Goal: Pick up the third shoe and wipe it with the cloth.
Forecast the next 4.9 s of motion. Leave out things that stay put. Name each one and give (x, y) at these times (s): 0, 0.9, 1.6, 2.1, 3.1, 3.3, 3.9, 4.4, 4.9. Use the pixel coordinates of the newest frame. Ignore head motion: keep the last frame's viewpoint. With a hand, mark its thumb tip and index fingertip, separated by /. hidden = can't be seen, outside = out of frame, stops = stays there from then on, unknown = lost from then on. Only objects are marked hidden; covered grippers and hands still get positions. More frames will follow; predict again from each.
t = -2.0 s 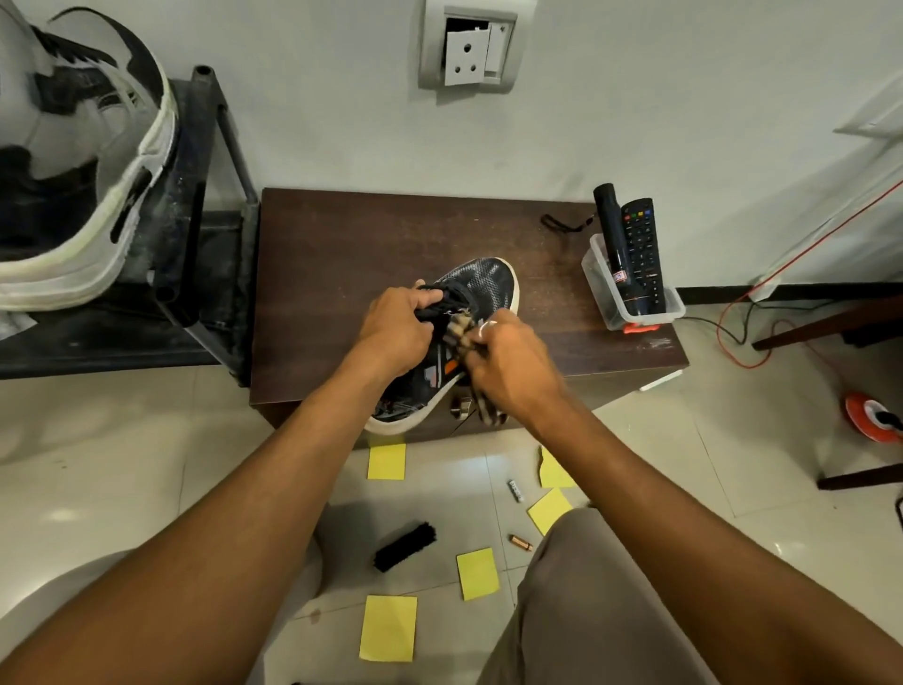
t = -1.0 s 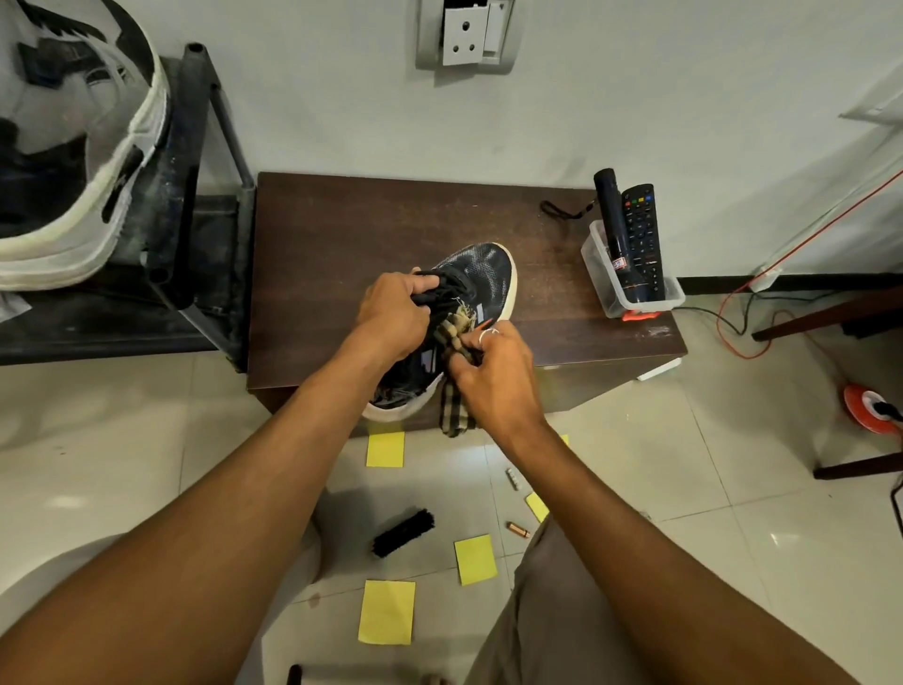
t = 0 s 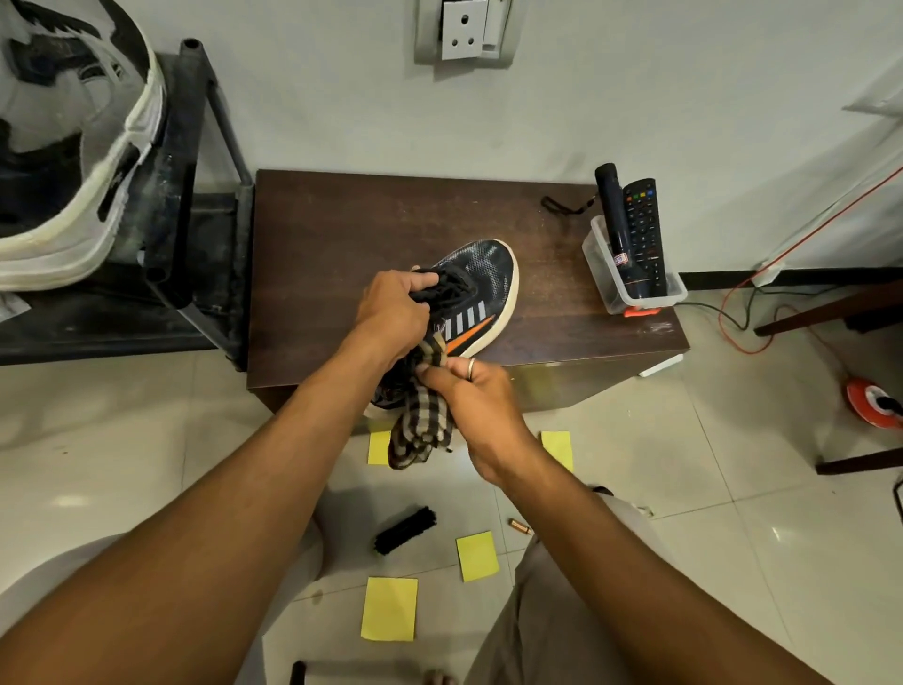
beige and black checkered cloth: (420, 407) (475, 346) (464, 360) (460, 308) (484, 295) (482, 253) (494, 325) (479, 241) (516, 303)
left hand: (417, 302)/(429, 268) (418, 312)/(429, 270) (410, 314)/(425, 270) (423, 310)/(438, 250) (445, 323)/(442, 264) (445, 330)/(444, 267) (450, 332)/(450, 275) (452, 338)/(462, 301) (455, 339)/(465, 302)
right hand: (419, 372)/(415, 388) (468, 321)/(473, 325) (457, 322)/(464, 333) (450, 352)/(450, 319) (488, 315)/(489, 307) (495, 274)/(499, 270) (490, 315)/(492, 319) (491, 260)/(488, 242) (499, 289)/(497, 297)

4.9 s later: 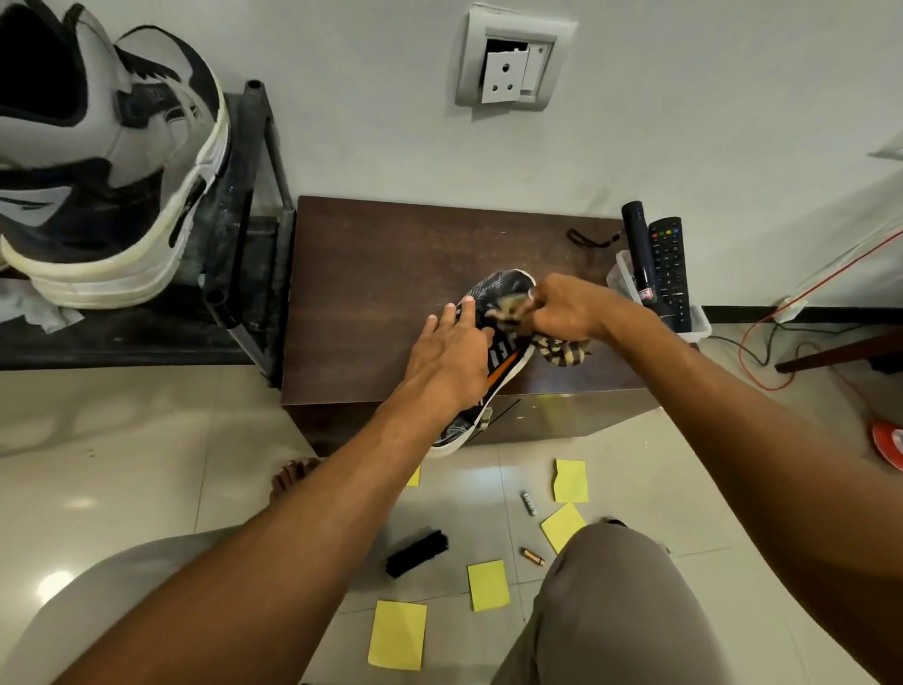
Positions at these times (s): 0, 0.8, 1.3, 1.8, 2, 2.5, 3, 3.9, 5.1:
black sneaker with orange and white stripes: (491, 354) (492, 350) (494, 357) (494, 356) (492, 360) (488, 362) (487, 352) (500, 362) (456, 322)
beige and black checkered cloth: (543, 333) (515, 274) (542, 350) (526, 309) (534, 356) (539, 348) (494, 424) (528, 271) (536, 339)
left hand: (484, 367)/(493, 330) (478, 365)/(493, 325) (481, 365)/(497, 328) (483, 368)/(497, 327) (488, 367)/(496, 328) (462, 360)/(488, 314) (464, 353)/(486, 315) (514, 404)/(495, 327) (502, 382)/(492, 340)
right hand: (527, 319)/(525, 327) (518, 287)/(532, 282) (524, 335)/(534, 339) (522, 315)/(523, 310) (525, 347)/(524, 354) (536, 350)/(539, 351) (484, 405)/(485, 421) (531, 302)/(527, 283) (528, 377)/(525, 336)

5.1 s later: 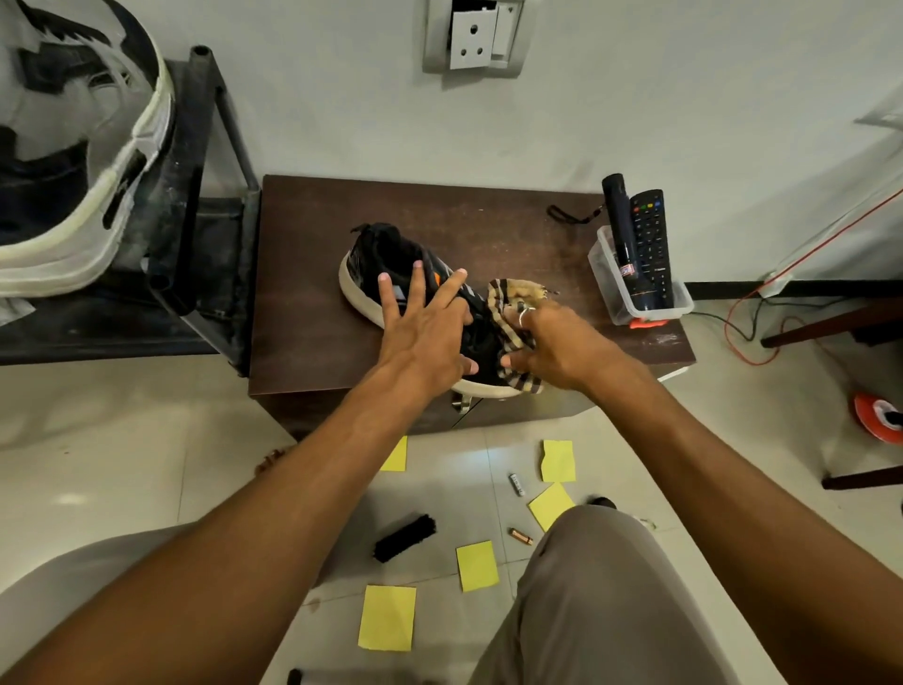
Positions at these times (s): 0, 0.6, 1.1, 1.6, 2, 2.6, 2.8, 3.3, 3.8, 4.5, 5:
beige and black checkered cloth: (514, 319) (520, 308) (504, 299) (515, 327) (507, 327) (515, 317) (524, 360) (518, 351) (514, 352) (524, 369) (542, 414)
right hand: (505, 358)/(503, 316) (514, 294)/(532, 317) (496, 335)/(512, 309) (509, 363)/(526, 331) (499, 355)/(507, 333) (516, 342)/(519, 325) (521, 360)/(525, 343) (525, 357)/(530, 342) (521, 365)/(524, 353) (535, 369)/(536, 367) (538, 384)/(540, 393)

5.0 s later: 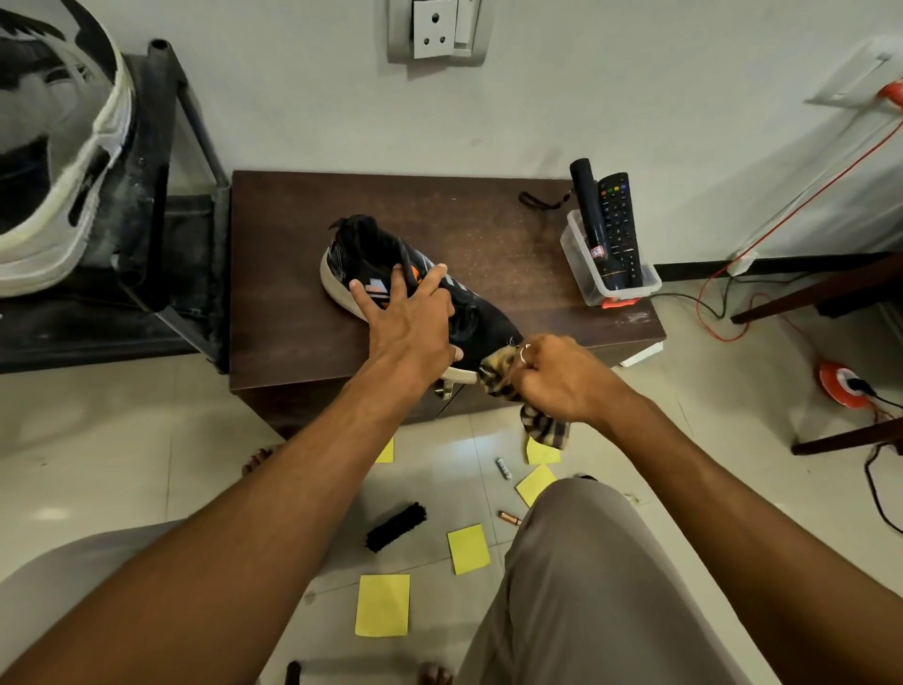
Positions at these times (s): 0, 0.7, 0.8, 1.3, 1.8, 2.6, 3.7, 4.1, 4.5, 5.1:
beige and black checkered cloth: (519, 393) (505, 318) (494, 316) (471, 303) (524, 362) (511, 367) (517, 384) (509, 382) (496, 374) (493, 374)
left hand: (462, 353)/(452, 316) (459, 354)/(451, 320) (459, 354)/(452, 320) (460, 354)/(453, 317) (458, 362)/(457, 324) (459, 366)/(460, 326) (461, 369)/(463, 328) (451, 357)/(464, 331) (433, 342)/(463, 328) (430, 338)/(463, 324)
right hand: (514, 364)/(517, 372) (513, 306)/(509, 315) (498, 316)/(495, 311) (471, 301)/(460, 284) (531, 352)/(531, 360) (511, 375)/(513, 357) (509, 386)/(515, 367) (505, 388)/(508, 364) (497, 383)/(499, 362) (497, 376)/(487, 363)

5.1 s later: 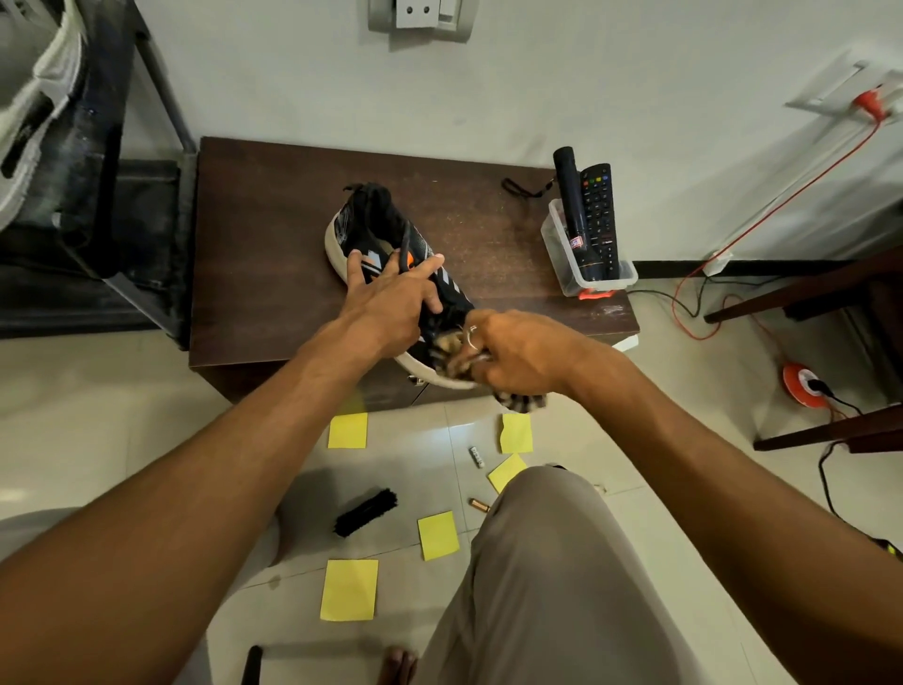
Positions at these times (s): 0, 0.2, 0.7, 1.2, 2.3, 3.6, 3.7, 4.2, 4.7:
black sneaker with orange and white stripes: (406, 282) (407, 284) (411, 285) (416, 286) (428, 275) (434, 264) stops
beige and black checkered cloth: (466, 360) (426, 352) (487, 324) (513, 364) (474, 262) (428, 355) (448, 320) (420, 388) (419, 376)
left hand: (404, 322)/(438, 309) (405, 314)/(443, 305) (414, 327)/(438, 317) (413, 324)/(438, 312) (432, 309)/(413, 279) (409, 284)/(412, 271) stops
right hand: (470, 362)/(460, 349) (435, 372)/(431, 363) (491, 341)/(476, 322) (517, 340)/(505, 355) (470, 272)/(474, 250) (438, 341)/(429, 333) (454, 311)/(448, 304) (427, 359)/(418, 370) (424, 349)/(414, 358)

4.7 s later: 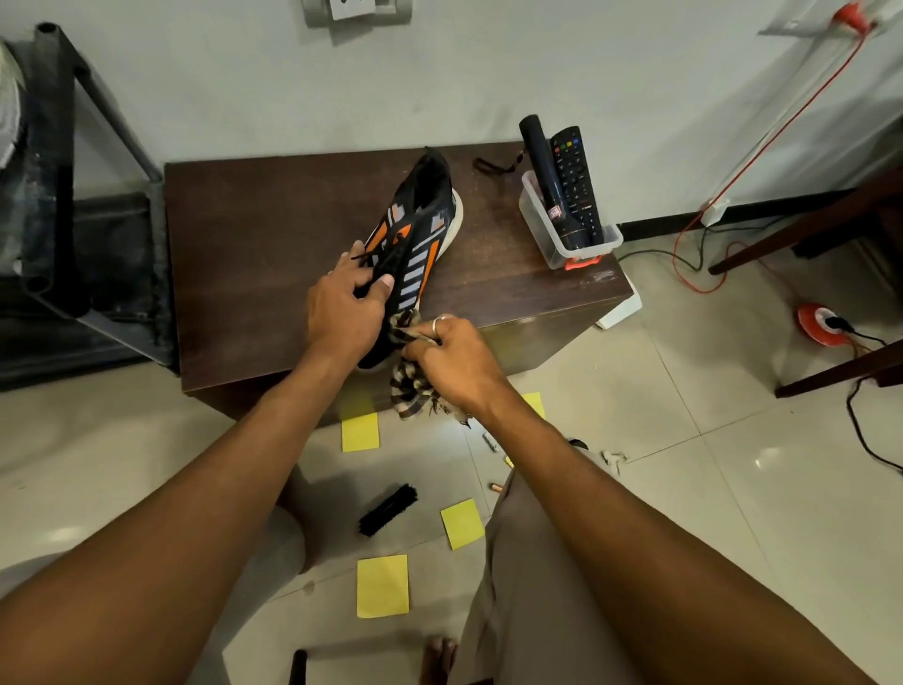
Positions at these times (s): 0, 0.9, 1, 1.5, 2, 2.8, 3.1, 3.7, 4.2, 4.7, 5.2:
black sneaker with orange and white stripes: (406, 254) (406, 254) (408, 253) (411, 254) (409, 262) (394, 278) (384, 280) stops
beige and black checkered cloth: (409, 370) (417, 319) (417, 345) (412, 328) (435, 263) (427, 287) (445, 242) (425, 265) (423, 269) (409, 281) (422, 260)
left hand: (385, 278)/(385, 264) (389, 281)/(389, 271) (390, 281)/(388, 268) (390, 281)/(388, 269) (397, 283)/(385, 279) (391, 257)/(374, 278) (386, 256)/(368, 279) (396, 258)/(386, 238) (388, 258)/(371, 243) (377, 255)/(367, 231) (373, 254)/(365, 231)
right hand: (410, 342)/(401, 353) (414, 305)/(405, 298) (416, 323)/(407, 337) (413, 315)/(407, 308) (437, 275)/(432, 253) (434, 277)/(420, 269) (461, 249)/(452, 228) (429, 269)/(423, 254) (426, 264)/(420, 254) (402, 290)/(394, 266) (415, 269)/(410, 248)

